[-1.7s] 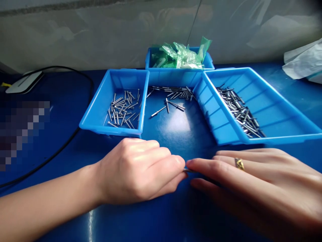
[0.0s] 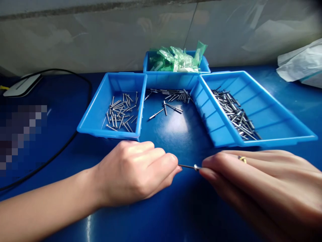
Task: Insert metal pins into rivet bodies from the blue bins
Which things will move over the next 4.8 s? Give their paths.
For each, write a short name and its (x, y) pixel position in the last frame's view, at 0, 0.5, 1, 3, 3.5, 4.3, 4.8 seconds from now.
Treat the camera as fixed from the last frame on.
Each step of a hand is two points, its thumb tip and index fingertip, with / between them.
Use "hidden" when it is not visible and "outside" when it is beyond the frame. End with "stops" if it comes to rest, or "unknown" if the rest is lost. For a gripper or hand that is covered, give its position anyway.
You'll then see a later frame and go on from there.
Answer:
silver blind rivet with pin: (192, 167) (194, 177) (190, 165) hidden hidden hidden hidden
silver blind rivet with pin: (174, 108) (174, 108) (174, 108) (174, 108) (174, 122) (174, 156) (173, 156)
left hand: (173, 161)/(164, 169) (170, 163)/(165, 169) (170, 164)/(165, 172) (183, 193)/(155, 192) (182, 187)/(155, 190) (164, 158)/(167, 154) (159, 151)/(159, 168)
right hand: (207, 174)/(227, 202) (197, 180)/(209, 199) (210, 173)/(206, 183) (179, 132)/(166, 124) unknown

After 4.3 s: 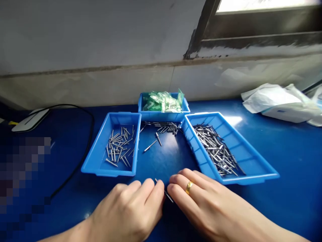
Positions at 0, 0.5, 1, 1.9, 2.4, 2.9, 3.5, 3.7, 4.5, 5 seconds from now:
silver blind rivet with pin: (166, 194) (166, 193) (172, 202) (172, 205) (168, 198) (170, 195) (171, 199) (168, 199) (175, 211) (177, 230)
left hand: (156, 198)/(161, 190) (153, 188)/(155, 205) (165, 197)/(153, 218) (165, 197)/(166, 212) (142, 177)/(142, 175) unknown
right hand: (174, 190)/(170, 199) (189, 195)/(171, 197) (181, 201)/(190, 228) (179, 199)/(184, 223) (190, 195)/(194, 229) (192, 195)/(192, 225) (199, 196)/(182, 214) (194, 194)/(189, 219) (191, 213)/(193, 217) (178, 207)/(188, 233)

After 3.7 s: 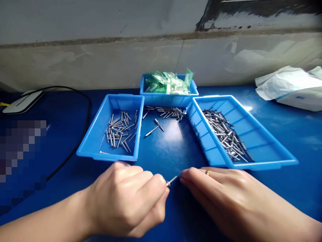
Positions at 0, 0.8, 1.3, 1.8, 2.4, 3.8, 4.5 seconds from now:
silver blind rivet with pin: (171, 182) (179, 192) (185, 211) (178, 190) stops
left hand: (158, 178)/(153, 202) (169, 191)/(171, 198) (176, 202)/(177, 203) (166, 187)/(165, 194) (165, 182)/(160, 190) (168, 183)/(154, 192) (169, 182)/(153, 193)
right hand: (198, 177)/(191, 201) (194, 196)/(195, 200) (183, 189)/(192, 214) (190, 186)/(199, 215) (192, 187)/(196, 212) (190, 189)/(192, 209) (193, 189)/(194, 211)

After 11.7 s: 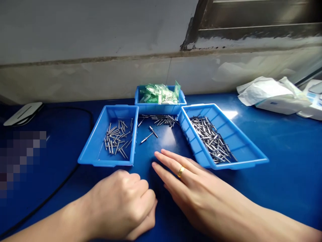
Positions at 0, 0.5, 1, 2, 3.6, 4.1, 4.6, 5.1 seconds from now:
silver blind rivet with pin: (146, 138) (146, 138) (152, 163) (152, 164) (163, 180) (164, 179) (169, 191) (166, 212)
silver blind rivet with pin: (153, 132) (153, 131) (160, 160) (166, 175) (182, 148) stops
left hand: (145, 191)/(138, 212) (152, 187)/(142, 206) (152, 181)/(142, 205) (150, 173)/(144, 189) (152, 176)/(150, 184) (158, 179)/(149, 188) (158, 189)/(167, 184) (160, 195)/(157, 206)
right hand: (171, 183)/(149, 168) (145, 152)/(147, 135) (166, 194)/(156, 178) (176, 187)/(171, 193) (182, 176)/(180, 192) unknown

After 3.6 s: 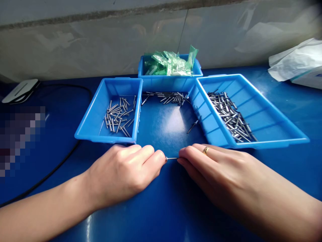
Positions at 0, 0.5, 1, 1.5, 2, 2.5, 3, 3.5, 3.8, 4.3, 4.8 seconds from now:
silver blind rivet with pin: (169, 159) (170, 156) (176, 168) (173, 190) (171, 169) (175, 166) (176, 166) (176, 162) (176, 163) (174, 165) hidden
left hand: (156, 154)/(154, 162) (164, 157)/(153, 166) (164, 166)/(173, 162) (166, 172)/(162, 183) (167, 165)/(149, 179) (160, 161)/(152, 171) (163, 161)/(150, 173) (164, 161)/(148, 175) (165, 163)/(150, 177) (163, 161)/(164, 168) (165, 176)/(174, 177)

